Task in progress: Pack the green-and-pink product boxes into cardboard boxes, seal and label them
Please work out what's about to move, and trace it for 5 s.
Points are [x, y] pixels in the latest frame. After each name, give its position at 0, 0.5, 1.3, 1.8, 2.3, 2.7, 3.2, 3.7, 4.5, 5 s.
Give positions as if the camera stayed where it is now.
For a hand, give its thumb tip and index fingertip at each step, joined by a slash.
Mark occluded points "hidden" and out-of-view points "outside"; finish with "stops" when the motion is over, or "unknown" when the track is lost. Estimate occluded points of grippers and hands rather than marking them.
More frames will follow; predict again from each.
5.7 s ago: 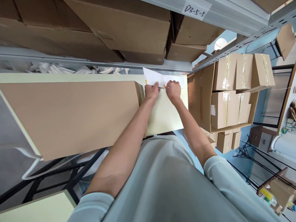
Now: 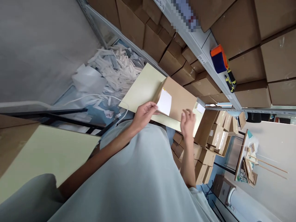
white adhesive label: [164, 102] [168, 102] [169, 107] [170, 105] [170, 105] [168, 109] [173, 109] [190, 110] [182, 109] [173, 102]
label backing paper: hidden hidden hidden hidden hidden hidden [157, 106] outside hidden hidden
left hand: [160, 106]/[156, 109] [164, 105]/[159, 108] [169, 116]/[166, 118] [168, 116]/[166, 116] [169, 115]/[166, 116] [168, 113]/[168, 116] [151, 99]/[149, 101] [120, 45]/[97, 20] [180, 112]/[177, 115] [174, 109]/[167, 109]
right hand: [181, 115]/[179, 112] [176, 118]/[174, 115] [168, 119]/[166, 114] [167, 117]/[164, 112] [166, 116]/[165, 112] [167, 116]/[165, 113] [184, 114]/[182, 116] [193, 115]/[189, 117] [181, 128]/[179, 125] [175, 126]/[175, 123]

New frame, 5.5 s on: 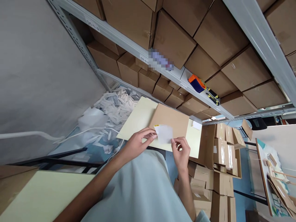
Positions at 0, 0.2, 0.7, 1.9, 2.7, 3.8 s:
white adhesive label: [164, 134] [176, 131] [166, 136] [145, 140] [167, 131] [170, 123]
left hand: [157, 136]/[157, 135] [154, 134]/[154, 128] [162, 145]/[158, 142] unknown
right hand: [174, 139]/[173, 142] [185, 139]/[183, 142] [168, 143]/[168, 149] [158, 150]/[153, 148] [172, 134]/[170, 138] [173, 127]/[172, 129]

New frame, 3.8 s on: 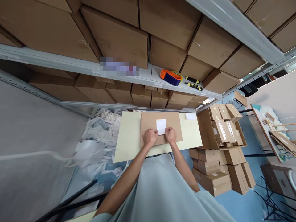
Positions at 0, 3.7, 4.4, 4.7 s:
left hand: [157, 131]/[156, 133] [151, 126]/[157, 120] [158, 129]/[160, 121] [156, 132]/[157, 124]
right hand: [166, 129]/[166, 131] [156, 131]/[155, 123] [160, 131]/[161, 124] [167, 136]/[168, 129]

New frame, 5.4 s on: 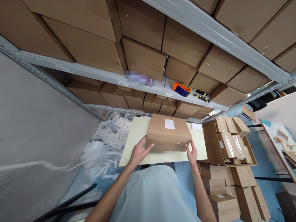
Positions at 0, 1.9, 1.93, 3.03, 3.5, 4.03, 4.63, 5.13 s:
sealed brown cardboard box: [169, 133] [196, 185] [200, 190] outside [261, 204] [243, 181] [241, 179] [238, 175]
white adhesive label: [170, 125] [205, 171] [209, 176] outside hidden hidden hidden hidden
right hand: [187, 144]/[190, 139] [215, 200]/[217, 194] [219, 209]/[221, 202] outside outside [260, 200]/[258, 200] [257, 198]/[257, 200] [256, 194]/[254, 193]

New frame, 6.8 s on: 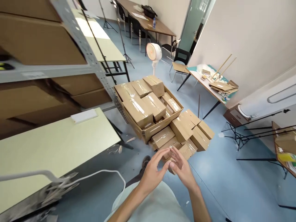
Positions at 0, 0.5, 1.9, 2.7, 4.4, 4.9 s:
left hand: [169, 160]/[172, 150] outside/[107, 206] unknown
right hand: [171, 163]/[172, 147] outside/[112, 194] unknown

